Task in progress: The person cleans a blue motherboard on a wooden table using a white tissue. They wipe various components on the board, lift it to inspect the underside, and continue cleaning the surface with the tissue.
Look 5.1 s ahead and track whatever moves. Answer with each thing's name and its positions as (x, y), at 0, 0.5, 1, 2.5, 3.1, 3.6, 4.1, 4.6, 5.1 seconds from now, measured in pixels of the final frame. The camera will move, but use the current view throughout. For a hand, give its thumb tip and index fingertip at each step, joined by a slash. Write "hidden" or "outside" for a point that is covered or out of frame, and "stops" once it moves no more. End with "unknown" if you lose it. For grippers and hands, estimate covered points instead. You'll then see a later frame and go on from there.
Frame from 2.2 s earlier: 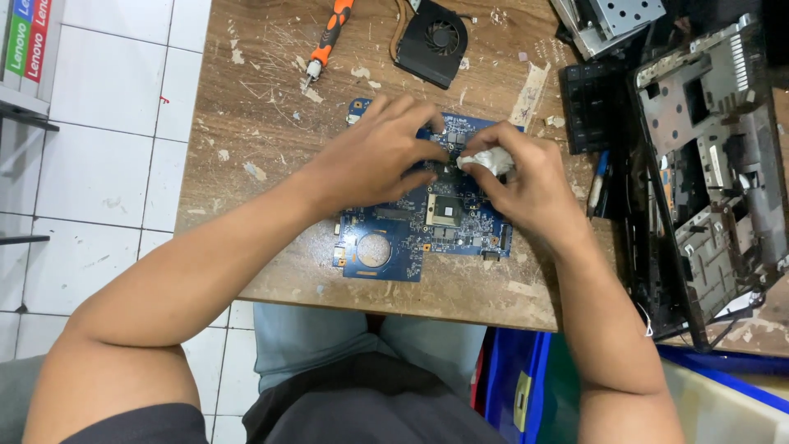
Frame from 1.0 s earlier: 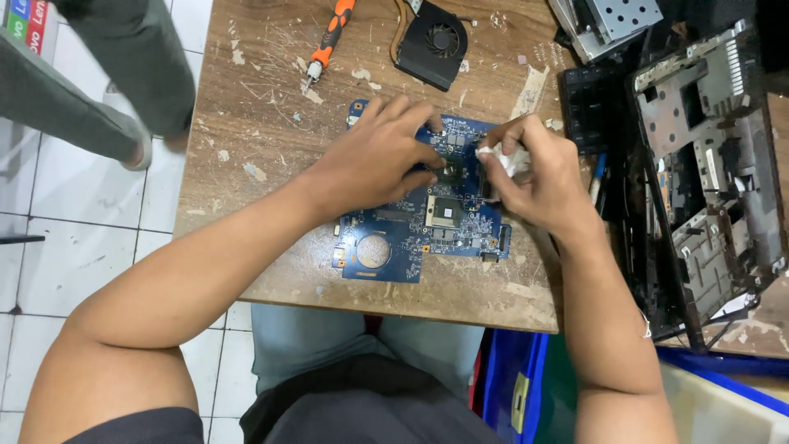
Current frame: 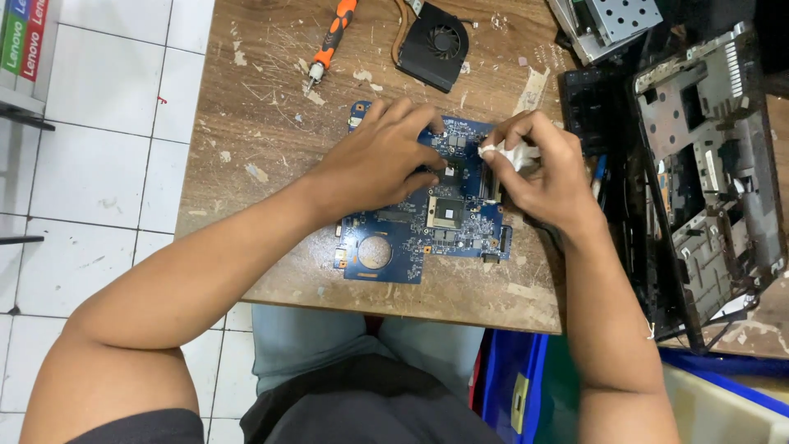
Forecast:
crumpled white tissue: (513, 154) (525, 148) (509, 144) (508, 126) (511, 23) stops
left hand: (433, 179)/(433, 172) (426, 184)/(448, 178) (415, 179)/(439, 180) (452, 144)/(461, 123) (423, 98)/(425, 98) (429, 116)/(423, 104) stops
right hand: (483, 153)/(506, 153) (490, 139)/(495, 139) (492, 151)/(494, 128) (493, 135)/(508, 110) (509, 61)/outside outside outside outside outside

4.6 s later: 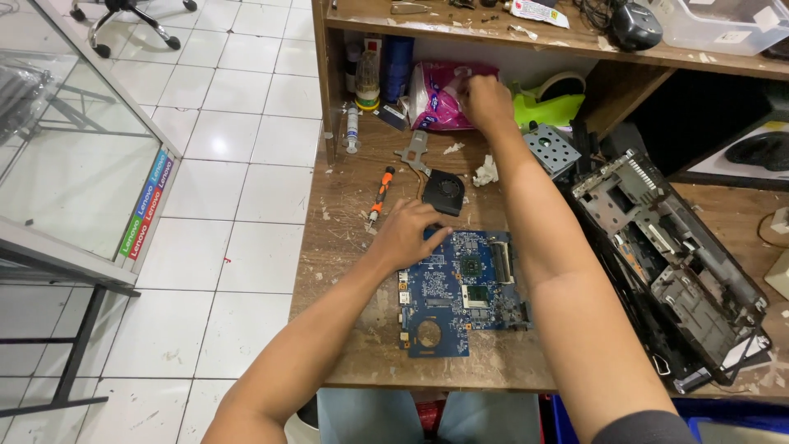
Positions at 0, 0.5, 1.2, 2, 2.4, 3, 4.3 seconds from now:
crumpled white tissue: (486, 171) (486, 171) (486, 171) (491, 170) (446, 108) outside hidden
white tissue: (459, 85) (474, 68) (529, 110) (437, 198) (449, 202) (439, 203) (489, 233)
flat white tissue sheet: hidden hidden (486, 106) (535, 136) stops
left hand: (452, 233)/(447, 228) (452, 233)/(447, 227) (452, 233)/(447, 227) (444, 210)/(434, 199) (446, 218)/(442, 209) (440, 219)/(431, 215) (447, 222)/(455, 217)
right hand: (462, 95)/(473, 98) (497, 82)/(494, 90) (581, 117)/(581, 122) (482, 172)/(482, 149) (477, 179)/(473, 174) outside (499, 223)/(500, 209)

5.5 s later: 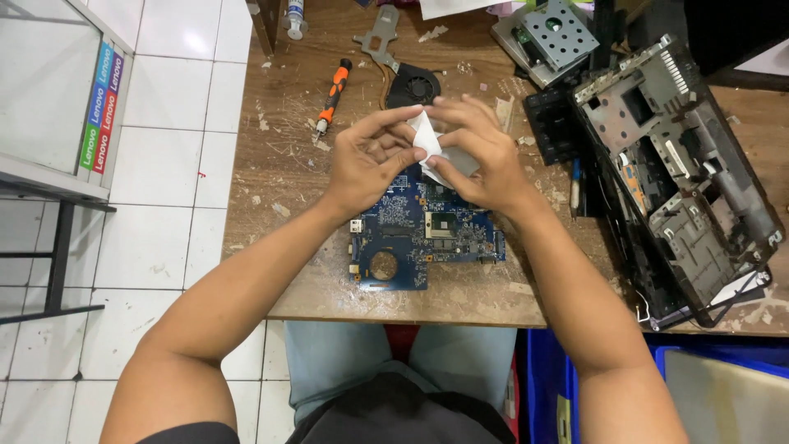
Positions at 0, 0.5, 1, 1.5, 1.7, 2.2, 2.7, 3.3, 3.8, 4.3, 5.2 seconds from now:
white tissue: (430, 146) (449, 167) (451, 159) (443, 157) (454, 152) (438, 146) (437, 150) (454, 140) (441, 149) stops
left hand: (425, 150)/(419, 105) (432, 147)/(432, 132) (430, 151)/(427, 144) (423, 138)/(420, 127) (428, 140)/(429, 132) (424, 138)/(431, 118) (428, 149)/(430, 143) (416, 144)/(415, 151) (424, 147)/(427, 136) (425, 148)/(425, 146) (427, 150)/(427, 153)
right hand: (423, 158)/(433, 153) (434, 147)/(437, 140) (430, 139)/(433, 137) (415, 156)/(423, 145) (426, 142)/(428, 143) (433, 153)/(432, 147) (434, 151)/(428, 151) (427, 155)/(426, 151) (435, 153)/(448, 162) (423, 156)/(429, 156) (430, 155)/(430, 154)

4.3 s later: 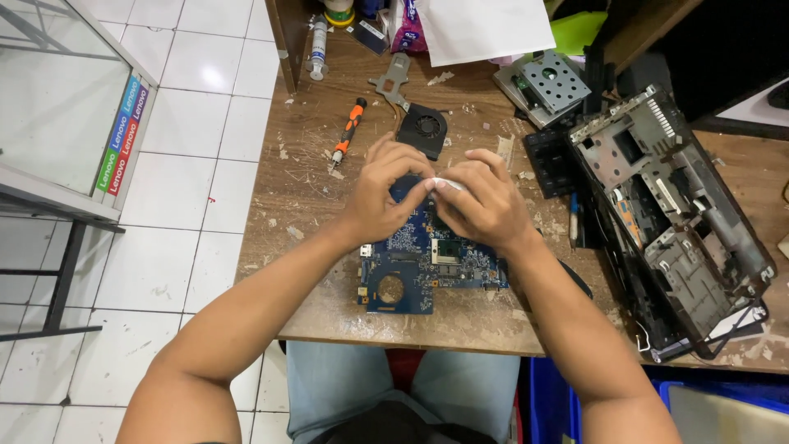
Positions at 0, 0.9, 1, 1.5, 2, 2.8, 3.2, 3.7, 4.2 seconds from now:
white tissue: (448, 185) (447, 183) (446, 184) (464, 192) (475, 187) (474, 219) (473, 219) (476, 215) (478, 212)
left hand: (434, 182)/(434, 180) (435, 183)/(435, 187) (435, 183)/(435, 187) (441, 180)/(441, 173) (440, 188)/(443, 185) (439, 220)/(439, 211) stops
right hand: (432, 189)/(438, 190) (438, 188)/(439, 187) (441, 188)/(437, 185) (442, 184)/(441, 179) (452, 186)/(451, 183) (458, 223)/(453, 221) (458, 223)/(451, 219) (460, 222)/(454, 215) (456, 215)/(462, 211)

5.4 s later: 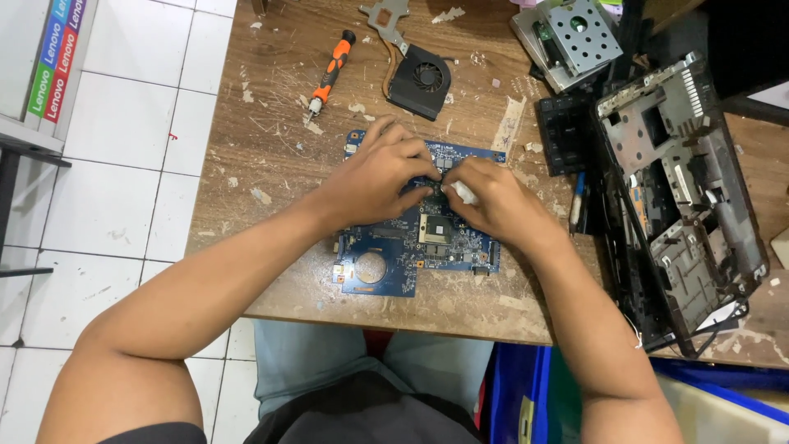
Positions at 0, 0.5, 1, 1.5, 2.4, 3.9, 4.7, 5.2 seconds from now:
white tissue: (464, 191) (473, 189) (462, 195) (464, 194) (496, 168) (497, 166) (494, 170) (491, 170)
left hand: (429, 193)/(434, 179) (429, 193)/(433, 180) (429, 195)/(435, 181) (429, 194)/(434, 180) (429, 192)/(431, 182) (417, 195)/(442, 190) (414, 198)/(446, 194) (411, 200)/(441, 193)
right hand: (449, 192)/(440, 186) (454, 190)/(447, 186) (449, 197)/(439, 192) (448, 197)/(440, 195) (472, 156)/(474, 153) (472, 155)/(477, 143) (469, 160)/(473, 150) (465, 162)/(471, 153)

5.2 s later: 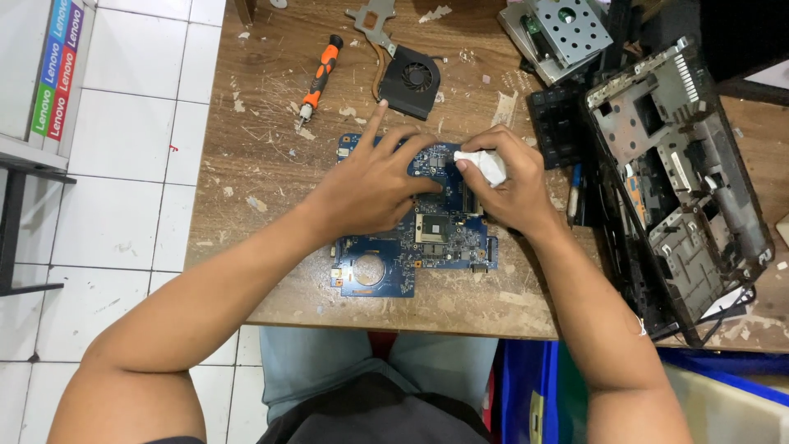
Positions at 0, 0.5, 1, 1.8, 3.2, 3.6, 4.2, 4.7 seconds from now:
white tissue: (485, 165) (474, 163) (477, 161) (490, 167) (473, 193) (464, 196) (454, 196) (455, 195)
left hand: (406, 199)/(436, 191) (412, 200)/(439, 193) (417, 192)/(440, 181) (435, 190)/(425, 183) (442, 202)/(440, 183) (418, 193)/(420, 175) stops
right hand: (458, 158)/(463, 149) (448, 155)/(455, 144) (452, 153)/(457, 140) (473, 149)/(470, 138) (450, 193)/(446, 189) (446, 198)/(440, 195) (442, 199)/(434, 197) (440, 197)/(433, 196)

